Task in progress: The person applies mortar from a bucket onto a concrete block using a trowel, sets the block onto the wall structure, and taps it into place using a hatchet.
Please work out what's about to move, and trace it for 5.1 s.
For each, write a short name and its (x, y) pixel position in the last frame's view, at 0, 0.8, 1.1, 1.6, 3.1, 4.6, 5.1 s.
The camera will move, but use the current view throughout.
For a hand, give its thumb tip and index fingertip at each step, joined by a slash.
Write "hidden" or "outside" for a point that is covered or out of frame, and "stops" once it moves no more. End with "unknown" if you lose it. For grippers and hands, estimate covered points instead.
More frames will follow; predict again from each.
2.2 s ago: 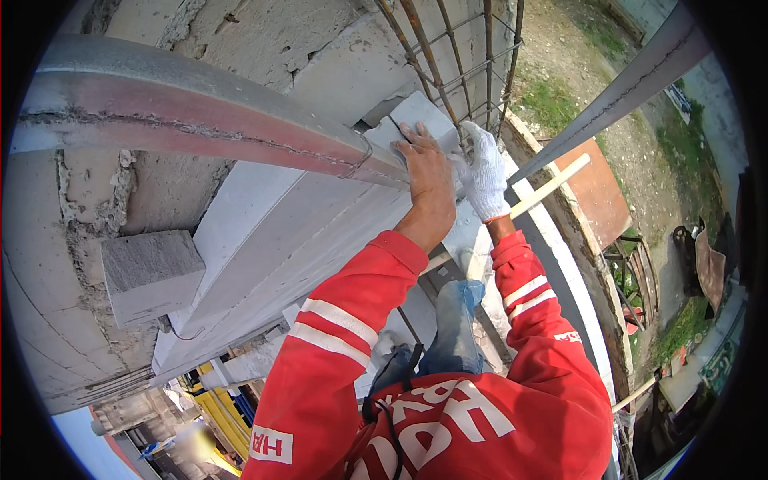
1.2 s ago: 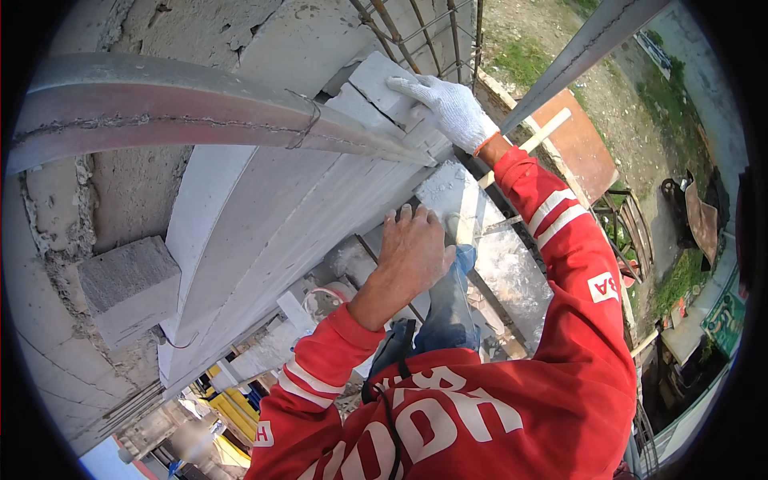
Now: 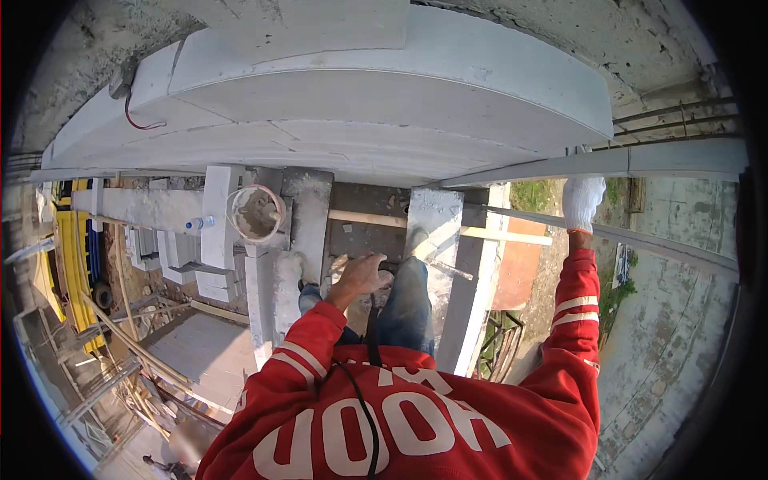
light grey concrete block: (306, 24) (306, 24) (306, 24) (306, 24) (365, 214) (644, 222) (550, 211)
left hand: (389, 277)/(381, 256) (326, 319)/(313, 313) (318, 323)/(307, 318) (314, 314)/(309, 312) (243, 267)/(253, 219) (317, 230)/(328, 228) (403, 327)/(392, 213)
right hand: (579, 172)/(584, 155) (314, 249)/(317, 241) (289, 229)/(288, 217) (244, 117)/(214, 89) (358, 264)/(371, 238) (668, 297)/(712, 254) (563, 329)/(631, 227)

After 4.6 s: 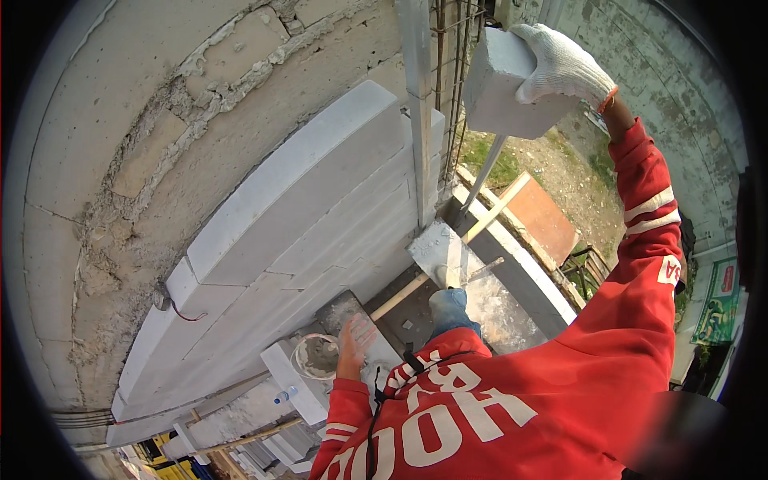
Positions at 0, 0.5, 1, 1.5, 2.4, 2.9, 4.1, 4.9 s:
light grey concrete block: (516, 84) (426, 176) (344, 388) (350, 412) (359, 395) (366, 385) (366, 390) (372, 388)
wooden-handled trowel: (329, 351) (329, 351) (329, 351) (328, 353) (317, 335) (331, 345) (351, 381) (335, 345)
left hand: (350, 318)/(359, 314) (411, 302)/(347, 252) (362, 398)/(345, 388) (367, 424)/(369, 412) (370, 397)/(375, 402) (389, 379)/(374, 396) (394, 391)/(376, 395) (396, 383)/(378, 395)
right hand: (527, 91)/(516, 31) (463, 196)/(424, 117) (313, 341)/(317, 325) (332, 349)/(332, 341) (327, 329)/(323, 320) (349, 344)/(346, 334) (373, 385)/(367, 375) (343, 337)/(343, 336)

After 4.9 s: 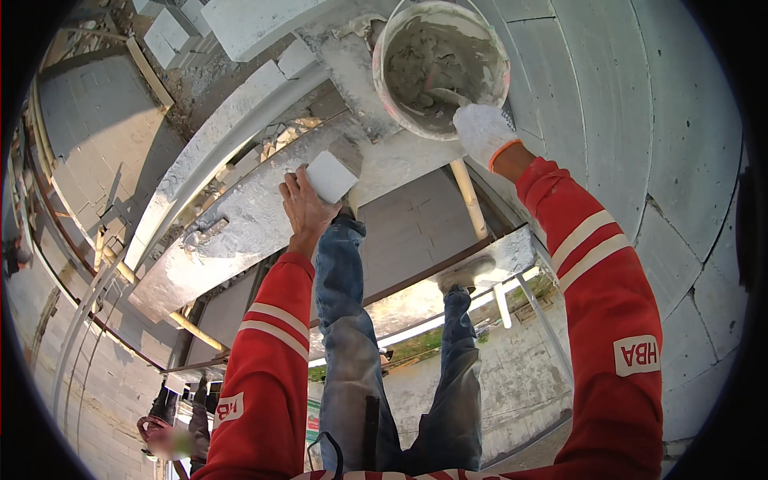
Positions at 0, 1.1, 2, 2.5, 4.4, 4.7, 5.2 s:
light grey concrete block: (334, 172) (376, 236) (425, 241) (425, 248) (395, 183) (393, 190) (416, 231)
wooden-handled trowel: (451, 100) (441, 283) (499, 271) (475, 297) (416, 104) (473, 145) (478, 255)
left hand: (338, 205)/(305, 165) (369, 274)/(339, 236) (413, 278)/(391, 241) (418, 284)/(394, 248) (386, 216)/(387, 156) (377, 226)/(362, 169) (405, 273)/(376, 224)
right hand: (469, 128)/(467, 124) (439, 337)/(449, 319) (467, 311)/(477, 300) (460, 341)/(471, 335) (442, 133)/(441, 129) (497, 191)/(498, 182) (450, 305)/(463, 295)

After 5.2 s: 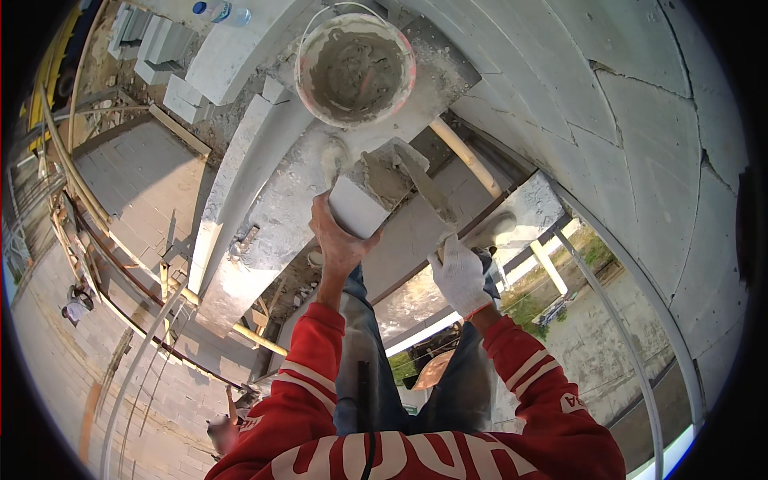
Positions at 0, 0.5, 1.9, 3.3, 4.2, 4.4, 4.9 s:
light grey concrete block: (374, 191) (430, 193) (437, 214) (436, 215) (434, 240) (432, 219) (448, 206)
wooden-handled trowel: (430, 196) (482, 205) (496, 222) (475, 230) (501, 252) (525, 262) (474, 217)
left hand: (377, 232)/(333, 192) (414, 228)/(393, 180) (415, 253)/(396, 204) (419, 251)/(404, 204) (392, 281)/(380, 205) (397, 272)/(371, 198) (425, 245)/(421, 191)
right hand: (433, 258)/(446, 246) (480, 258)/(491, 244) (484, 280)/(496, 272) (468, 288)/(479, 284) (501, 275)/(506, 262) (518, 293)/(524, 288) (472, 278)/(488, 276)

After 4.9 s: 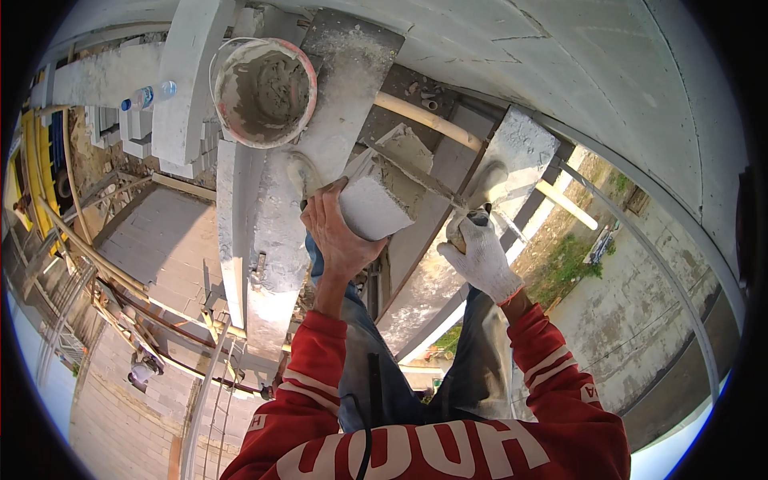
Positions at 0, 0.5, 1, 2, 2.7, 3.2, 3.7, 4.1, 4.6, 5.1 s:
light grey concrete block: (384, 184) (368, 178) (359, 177) (288, 246) (285, 245) (284, 234) (291, 214) (305, 202) (302, 204) (282, 230)
wooden-handled trowel: (426, 182) (413, 187) (447, 188) (310, 111) (299, 91) (293, 121) (330, 165) (399, 175) (368, 176) (309, 92)
left hand: (378, 229)/(343, 180) (372, 217)/(326, 182) (370, 217)/(318, 190) (277, 298)/(278, 265) (280, 295)/(284, 264) (271, 283)/(277, 251) (261, 267)/(275, 233) (266, 250)/(285, 218) (272, 252)/(295, 221) (259, 279)/(274, 247)
right hand: (445, 249)/(462, 242) (423, 253)/(436, 244) (439, 253)/(451, 242) (337, 150)/(350, 131) (324, 93)/(325, 79) (336, 149)/(344, 137) (358, 206)/(360, 193) (418, 203)/(422, 199) (393, 198)/(391, 184) (351, 122)/(357, 101)

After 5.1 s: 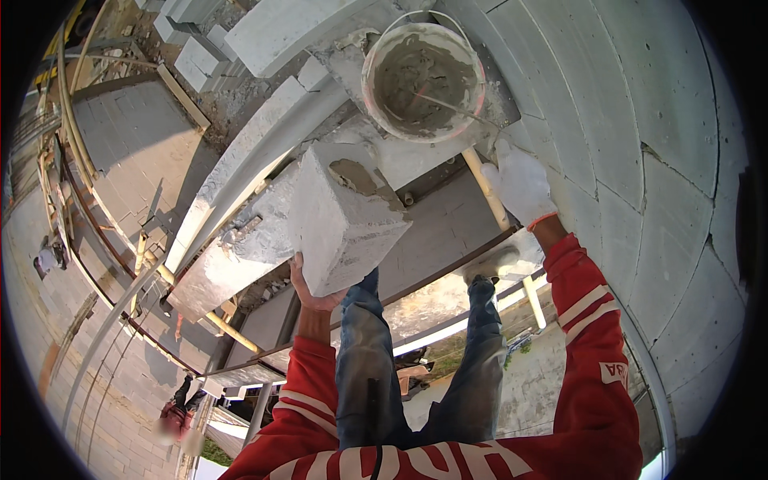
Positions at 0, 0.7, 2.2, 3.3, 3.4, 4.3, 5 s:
light grey concrete block: (346, 217) (338, 224) (410, 210) (390, 221) (382, 225) (371, 234) (370, 226)
wooden-handled trowel: (466, 116) (423, 98) (494, 230) (500, 254) (498, 251) (503, 257) (462, 248)
left hand: (289, 255)/(323, 229) (292, 263)/(323, 237) (356, 245)/(383, 220) (358, 272)/(346, 234) (355, 275)/(337, 234) (320, 286)/(337, 248) (334, 278)/(349, 239)
right hand: (485, 169)/(500, 157) (450, 121)/(457, 113) (507, 286)/(519, 277) (485, 331)/(500, 318) (484, 334)/(499, 323) (481, 337)/(491, 326) (452, 328)/(465, 316)

